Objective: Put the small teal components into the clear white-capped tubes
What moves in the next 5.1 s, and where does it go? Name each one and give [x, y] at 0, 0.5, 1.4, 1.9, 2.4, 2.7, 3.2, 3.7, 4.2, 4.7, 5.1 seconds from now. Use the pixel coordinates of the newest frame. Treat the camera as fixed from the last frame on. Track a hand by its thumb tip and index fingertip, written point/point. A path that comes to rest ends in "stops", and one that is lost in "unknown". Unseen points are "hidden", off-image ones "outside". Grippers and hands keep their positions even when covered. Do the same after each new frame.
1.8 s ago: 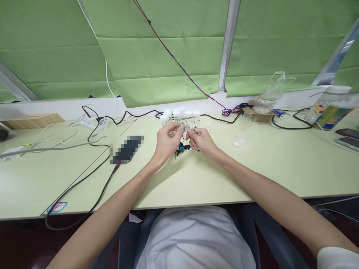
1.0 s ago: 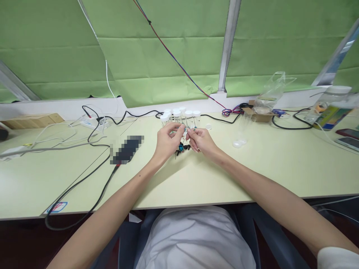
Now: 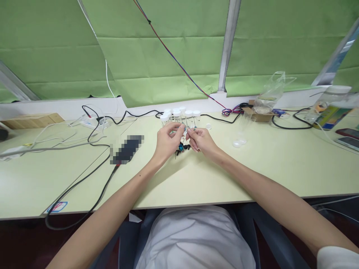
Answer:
left hand: [186, 125]/[186, 129] [187, 128]/[188, 126] [188, 130]/[188, 124] [188, 130]/[186, 127] [188, 130]/[186, 128] [188, 130]/[184, 128] [187, 131]/[183, 128] [185, 131]/[185, 122] [183, 133]/[189, 125] [181, 132]/[189, 126] [187, 128]/[187, 130]

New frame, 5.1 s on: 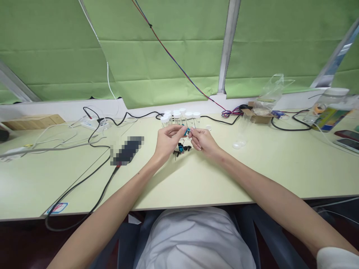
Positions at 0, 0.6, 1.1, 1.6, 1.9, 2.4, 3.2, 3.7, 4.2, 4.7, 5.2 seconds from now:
small teal component: [187, 131] [185, 130] [183, 131] [174, 123] [173, 123] [176, 125] [176, 125] [176, 126] [182, 135] [182, 137] [182, 138]
thin metal pin tool: hidden hidden hidden [200, 127] [204, 133] [207, 143] hidden hidden [207, 145] stops
left hand: [187, 129]/[187, 131] [188, 133]/[187, 129] [187, 133]/[189, 129] [180, 124]/[179, 121] [180, 124]/[179, 121] [182, 125]/[181, 122] [183, 126]/[182, 123] [183, 126]/[182, 123] [187, 134]/[188, 132] [186, 139]/[188, 137] [186, 139]/[188, 137]
right hand: [188, 124]/[191, 137] [189, 124]/[190, 137] [187, 124]/[189, 138] [199, 115]/[198, 128] [204, 131]/[201, 134] [207, 140]/[204, 140] [199, 142]/[196, 144] [197, 134]/[196, 135] [207, 113]/[207, 116] [192, 120]/[199, 124] [190, 125]/[197, 128]

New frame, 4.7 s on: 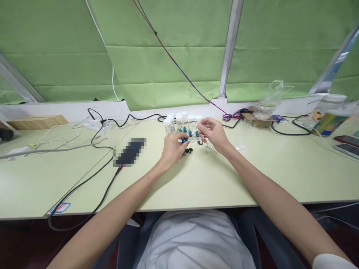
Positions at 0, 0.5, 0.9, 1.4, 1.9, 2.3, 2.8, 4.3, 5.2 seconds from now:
left hand: [188, 141]/[190, 140] [188, 141]/[190, 140] [189, 142]/[192, 142] [195, 143]/[195, 146] [193, 133]/[190, 138] [190, 132]/[189, 136] stops
right hand: [195, 123]/[202, 127] [193, 127]/[199, 131] [191, 129]/[198, 131] [192, 131]/[198, 133] [193, 126]/[197, 136] [189, 128]/[194, 139] [191, 128]/[192, 137] [190, 130]/[192, 137] [192, 132]/[191, 133]

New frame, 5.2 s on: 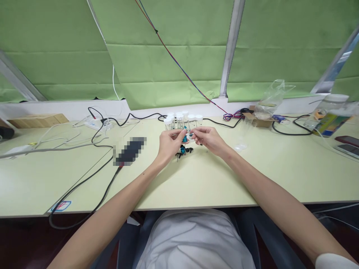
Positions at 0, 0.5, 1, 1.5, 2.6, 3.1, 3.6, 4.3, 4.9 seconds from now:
right hand: [192, 131]/[191, 133] [192, 130]/[197, 131] [193, 129]/[198, 131] [194, 128]/[196, 130] [194, 126]/[196, 129] [195, 124]/[194, 128] [195, 125]/[194, 130] [196, 124]/[196, 131] [193, 126]/[195, 129]

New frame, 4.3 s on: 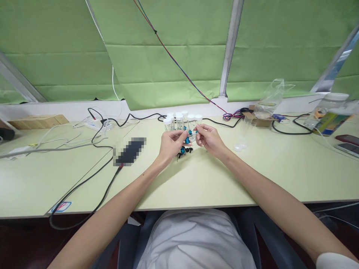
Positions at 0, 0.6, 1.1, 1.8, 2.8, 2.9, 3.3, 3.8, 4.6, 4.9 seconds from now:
left hand: [193, 131]/[191, 137] [190, 128]/[188, 135] [190, 129]/[188, 136] [190, 131]/[189, 137] [192, 134]/[192, 139] [192, 134]/[192, 138] [189, 129]/[188, 135] [187, 127]/[186, 133] [190, 132]/[191, 137] [190, 134]/[193, 138]
right hand: [195, 124]/[196, 131] [193, 125]/[195, 129] [191, 126]/[196, 136] [192, 125]/[198, 137] [192, 132]/[200, 138] [192, 131]/[200, 138] [194, 121]/[193, 134] [194, 127]/[195, 130] [196, 132]/[205, 136] [196, 133]/[206, 137]

